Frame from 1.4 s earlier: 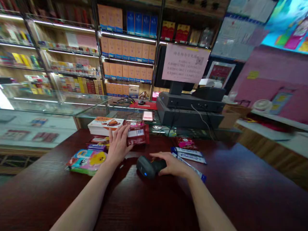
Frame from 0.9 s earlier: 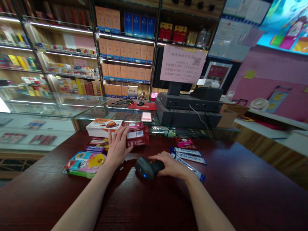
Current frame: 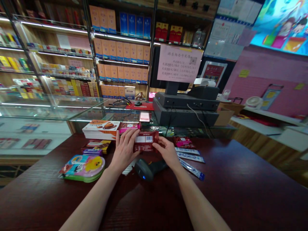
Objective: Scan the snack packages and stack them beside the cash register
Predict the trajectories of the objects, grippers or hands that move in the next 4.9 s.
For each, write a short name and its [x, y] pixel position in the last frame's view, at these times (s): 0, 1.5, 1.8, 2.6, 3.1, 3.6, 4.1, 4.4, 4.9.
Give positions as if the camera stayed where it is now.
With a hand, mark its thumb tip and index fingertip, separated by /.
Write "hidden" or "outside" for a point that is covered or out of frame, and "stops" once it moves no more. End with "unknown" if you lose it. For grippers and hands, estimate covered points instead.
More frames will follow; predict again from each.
pink and brown snack package: [144, 141] [147, 140] [145, 139] [147, 134] [145, 131] [143, 131] [138, 127] [135, 123] [130, 122]
left hand: [139, 149]/[139, 130] [136, 142]/[136, 140] [135, 142]/[136, 141] [133, 144]/[138, 134] [133, 143]/[138, 134] [133, 143]/[138, 136] [128, 138]/[134, 131] [125, 133]/[130, 127] [121, 130]/[127, 125]
right hand: [153, 144]/[152, 138] [159, 141]/[156, 138] [160, 142]/[155, 137] [153, 144]/[156, 133] [150, 143]/[153, 130] [150, 142]/[150, 130] [145, 138]/[145, 124] [141, 133]/[142, 121] [136, 130]/[137, 120]

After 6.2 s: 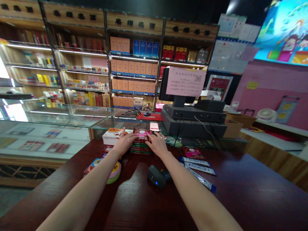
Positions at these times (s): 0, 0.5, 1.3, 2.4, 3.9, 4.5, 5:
left hand: [132, 140]/[139, 138] [134, 140]/[139, 138] [135, 140]/[139, 138] [164, 146]/[168, 145] [194, 156]/[187, 149] [192, 155]/[189, 148] [192, 153]/[191, 146]
right hand: [146, 141]/[146, 133] [146, 141]/[147, 133] [147, 141]/[147, 133] [174, 150]/[173, 144] [199, 154]/[199, 150] [198, 153]/[197, 150] [202, 152]/[200, 149]

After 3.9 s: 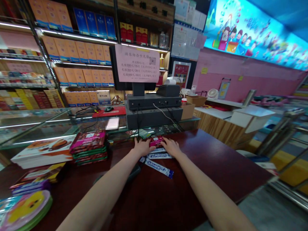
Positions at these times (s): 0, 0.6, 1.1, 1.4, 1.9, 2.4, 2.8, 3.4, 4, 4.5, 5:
pink and brown snack package: [156, 141] [157, 141] [157, 139] [159, 137] [152, 135] [137, 136] [126, 137] [117, 141] [116, 142] [109, 146] [107, 147]
left hand: [156, 146]/[151, 140] [154, 146]/[153, 139] [155, 144]/[154, 136] [154, 142]/[155, 133] [143, 142]/[147, 132] [124, 145]/[130, 133] [112, 148]/[117, 136] [101, 154]/[106, 141] [102, 154]/[105, 141] [92, 159]/[94, 146] [91, 161]/[94, 147]
right hand: [161, 142]/[162, 138] [161, 141]/[161, 138] [164, 140]/[163, 136] [166, 139]/[164, 133] [160, 139]/[158, 133] [144, 142]/[143, 134] [134, 143]/[133, 134] [124, 146]/[123, 138] [123, 149]/[122, 139] [120, 154]/[115, 142] [119, 154]/[111, 144]

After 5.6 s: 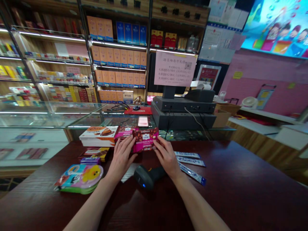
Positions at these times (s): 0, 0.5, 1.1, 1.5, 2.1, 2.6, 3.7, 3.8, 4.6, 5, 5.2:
pink and brown snack package: [146, 140] [144, 142] [145, 147] [145, 147] [144, 148] [144, 149] [136, 147] [135, 147] [133, 146] stops
black handheld barcode scanner: [148, 176] [148, 176] [148, 176] [148, 176] [148, 176] [148, 176] [148, 176] [148, 176] [149, 175] [149, 175] [153, 167]
left hand: [135, 152]/[136, 138] [135, 152]/[135, 139] [137, 151]/[135, 140] [135, 149]/[138, 137] [139, 155]/[139, 136] [137, 156]/[139, 138] [130, 154]/[130, 137] [130, 154]/[130, 137] [128, 154]/[127, 137] stops
right hand: [157, 149]/[153, 140] [155, 152]/[151, 143] [156, 149]/[154, 142] [155, 146]/[155, 140] [156, 144]/[155, 138] [155, 144]/[154, 139] [160, 146]/[159, 139] [161, 146]/[159, 139] [157, 183]/[150, 162] [156, 181]/[148, 165] [159, 174]/[153, 158]

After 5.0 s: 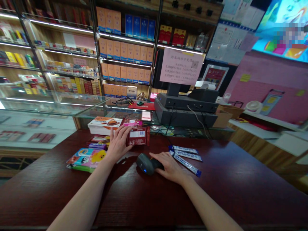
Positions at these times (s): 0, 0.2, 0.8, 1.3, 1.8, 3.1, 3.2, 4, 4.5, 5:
pink and brown snack package: [136, 136] [136, 135] [135, 135] [135, 135] [136, 135] [140, 137] [141, 137] [146, 139] stops
black handheld barcode scanner: [149, 164] [153, 157] [159, 151] [158, 152] [153, 164] stops
left hand: [131, 143]/[132, 127] [131, 142]/[131, 127] [130, 141]/[129, 126] [130, 142]/[130, 126] [131, 142]/[130, 126] [134, 143]/[135, 128] [135, 143]/[136, 128] [138, 145]/[141, 130] [139, 145]/[141, 128] [138, 141]/[142, 129]
right hand: [155, 168]/[149, 154] [159, 163]/[154, 148] [163, 159]/[162, 142] [162, 160]/[162, 142] [158, 169]/[153, 152] [161, 140]/[159, 135] [158, 139]/[157, 134] [155, 140]/[155, 138] stops

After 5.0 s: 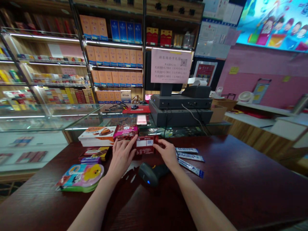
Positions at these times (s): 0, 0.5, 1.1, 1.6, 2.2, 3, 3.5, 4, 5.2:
pink and brown snack package: [145, 145] [144, 142] [140, 143] [141, 138] [142, 137] [126, 127] stops
left hand: [134, 149]/[137, 135] [134, 147]/[134, 142] [126, 146]/[128, 143] [127, 145]/[130, 138] [134, 149]/[132, 136] [117, 136]/[118, 125] [117, 136]/[118, 127] stops
right hand: [153, 144]/[154, 143] [156, 142]/[155, 143] [149, 149]/[150, 139] [150, 147]/[153, 136] [152, 146]/[153, 134] [136, 133]/[135, 125] [134, 134]/[132, 128] stops

